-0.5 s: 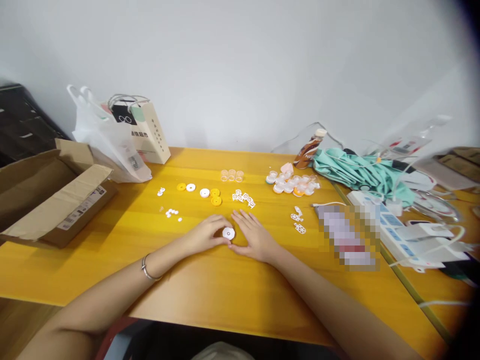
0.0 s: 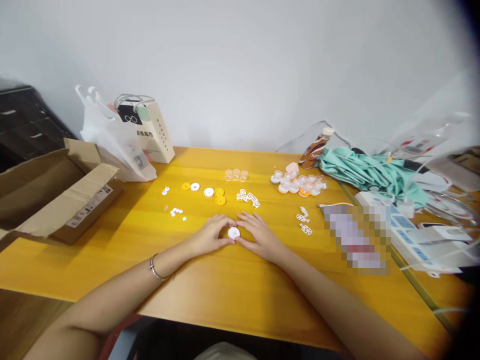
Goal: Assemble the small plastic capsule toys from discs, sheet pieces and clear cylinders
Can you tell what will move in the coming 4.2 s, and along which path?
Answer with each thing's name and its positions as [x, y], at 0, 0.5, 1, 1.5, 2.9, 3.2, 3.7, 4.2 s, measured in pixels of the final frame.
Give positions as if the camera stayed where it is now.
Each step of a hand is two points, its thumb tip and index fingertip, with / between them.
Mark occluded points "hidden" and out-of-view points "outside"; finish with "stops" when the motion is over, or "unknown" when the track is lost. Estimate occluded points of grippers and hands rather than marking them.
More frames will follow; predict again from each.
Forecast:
left hand: [236, 242]/[237, 227] [230, 235]/[233, 218] [159, 208]/[158, 209] [168, 209]/[167, 211] [231, 236]/[236, 234] [229, 237]/[233, 227] [226, 235]/[234, 230] [225, 236]/[234, 232]
right hand: [238, 238]/[233, 224] [238, 238]/[233, 227] [240, 234]/[235, 225] [240, 234]/[236, 225] [236, 238]/[233, 226] [238, 237]/[234, 221] [240, 235]/[235, 231] [239, 236]/[234, 234]

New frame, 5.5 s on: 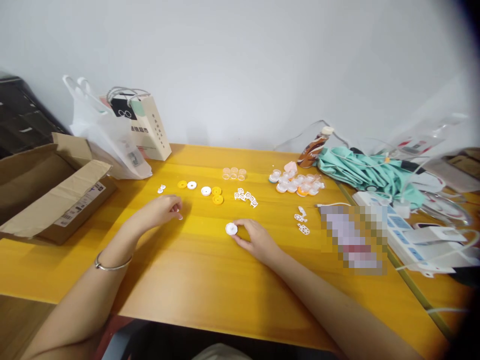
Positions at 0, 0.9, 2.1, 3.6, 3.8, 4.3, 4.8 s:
left hand: [180, 213]/[180, 213] [189, 210]/[191, 215] [223, 231]/[229, 228] [181, 208]/[182, 212] [192, 211]/[193, 215] [207, 216]/[211, 216] [227, 230]/[230, 225]

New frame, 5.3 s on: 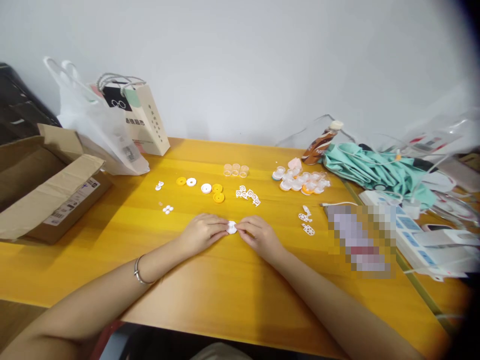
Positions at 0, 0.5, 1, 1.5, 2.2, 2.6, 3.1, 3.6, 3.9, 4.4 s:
orange plastic disc: [218, 197] [218, 197] [218, 197] [218, 197] [218, 197] [218, 197] [219, 198] [219, 208] [225, 216] [226, 217]
left hand: [228, 233]/[232, 230] [227, 233]/[231, 231] [226, 233]/[231, 231] [227, 233]/[230, 232] [230, 231]/[234, 227] [231, 229]/[234, 229] [221, 210]/[225, 201] [219, 215]/[218, 214] [219, 216]/[227, 199] [223, 221]/[230, 208]
right hand: [240, 229]/[234, 229] [240, 230]/[233, 231] [240, 232]/[233, 232] [238, 235]/[235, 234] [235, 234]/[236, 222] [231, 241]/[237, 217] [235, 234]/[239, 220] [239, 236]/[239, 219] [238, 234]/[238, 215] [239, 232]/[241, 217]

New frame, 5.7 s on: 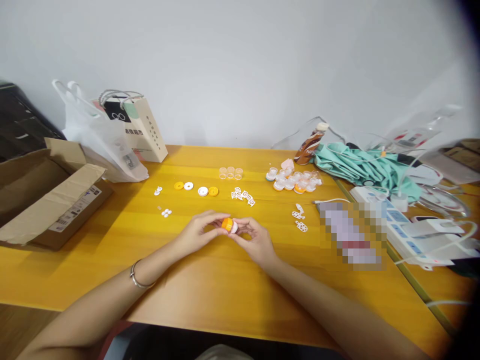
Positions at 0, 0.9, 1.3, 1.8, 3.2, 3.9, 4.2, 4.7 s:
patterned white sheet piece: [299, 208] [299, 208] [299, 208] [298, 207] [222, 215] [221, 214] [221, 216] [223, 224]
patterned white sheet piece: hidden hidden hidden hidden [245, 196] [251, 208] [246, 207] [230, 223]
left hand: [225, 230]/[230, 218] [228, 234]/[233, 220] [225, 234]/[232, 222] [224, 229]/[229, 211] [219, 223]/[219, 221] [218, 222]/[218, 219] [217, 222]/[218, 219] [220, 228]/[222, 226]
right hand: [230, 235]/[233, 223] [230, 235]/[233, 224] [231, 235]/[233, 226] [295, 200]/[301, 201] [244, 204]/[246, 201] [249, 209]/[247, 204] [244, 210]/[244, 205] [230, 226]/[228, 219]

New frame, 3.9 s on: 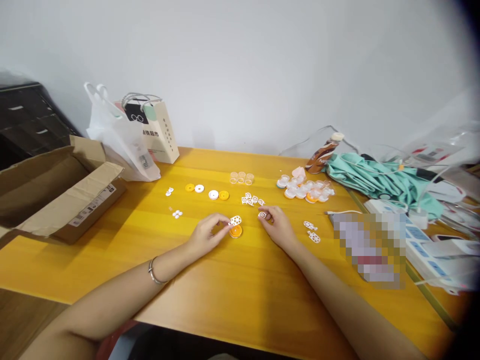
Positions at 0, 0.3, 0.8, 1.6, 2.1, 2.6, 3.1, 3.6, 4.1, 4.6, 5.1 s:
patterned white sheet piece: [235, 220] [235, 222] [238, 230] [242, 235] [241, 230] [240, 231] [241, 230] [240, 229] [238, 226] stops
patterned white sheet piece: [262, 215] [258, 214] [243, 229] [243, 235] [242, 230] [240, 231] [243, 230] [242, 229] [240, 227] stops
patterned white sheet piece: [261, 202] [261, 202] [261, 202] [261, 202] [261, 202] [261, 202] [262, 203] [264, 208] [256, 217] [255, 220] [251, 220]
left hand: [230, 227]/[230, 224] [230, 227]/[231, 224] [233, 234]/[234, 232] [233, 237]/[238, 236] [231, 232]/[235, 230] [233, 234]/[237, 230] [231, 233]/[236, 230] stops
right hand: [260, 216]/[258, 211] [256, 217]/[256, 212] [243, 232]/[241, 225] [240, 238]/[246, 234] [240, 238]/[240, 225] [243, 228]/[241, 233] [260, 209]/[259, 201] [265, 210]/[267, 211] [256, 221]/[251, 209] [254, 220]/[260, 220] [253, 221]/[252, 216]

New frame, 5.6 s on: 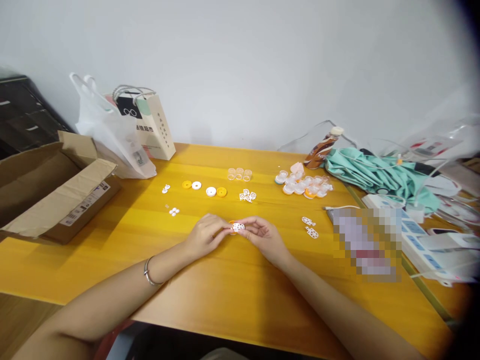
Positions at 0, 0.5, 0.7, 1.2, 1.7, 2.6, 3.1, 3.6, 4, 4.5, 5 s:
orange plastic disc: [233, 226] [233, 226] [234, 228] [235, 230] [234, 230] [232, 227] [233, 226] [228, 218] [238, 214] [249, 214] [240, 218]
patterned white sheet piece: [237, 228] [239, 229] [243, 222] [238, 225] [237, 226] [236, 222] [237, 217] [233, 212] [239, 204] [242, 208] [237, 212]
patterned white sheet piece: [239, 228] [241, 229] [244, 222] [238, 225] [237, 226] [236, 222] [238, 217] [234, 212] [240, 204] [243, 208] [237, 212]
patterned white sheet piece: [241, 227] [241, 229] [245, 222] [239, 225] [238, 226] [236, 222] [238, 217] [234, 212] [241, 204] [247, 207] [241, 211]
clear plastic cylinder: [247, 175] [247, 175] [247, 175] [247, 175] [247, 175] [247, 175] [247, 175] [252, 177] [253, 191] [248, 202] [239, 210]
left hand: [230, 231]/[233, 229] [229, 233]/[233, 232] [233, 236]/[234, 225] [238, 236]/[236, 226] [238, 235]/[236, 225] [239, 232]/[239, 222] [238, 230]/[236, 217] [233, 222]/[233, 211] [235, 222]/[236, 205] [240, 224]/[234, 211] [232, 228]/[228, 216]
right hand: [239, 231]/[239, 225] [239, 232]/[245, 221] [243, 225]/[249, 220] [241, 226]/[234, 222] [240, 228]/[231, 226] [238, 226]/[233, 218] [247, 176]/[255, 165] [254, 176]/[260, 172] [255, 202]/[256, 184] [249, 213]/[248, 197] [240, 220]/[240, 207]

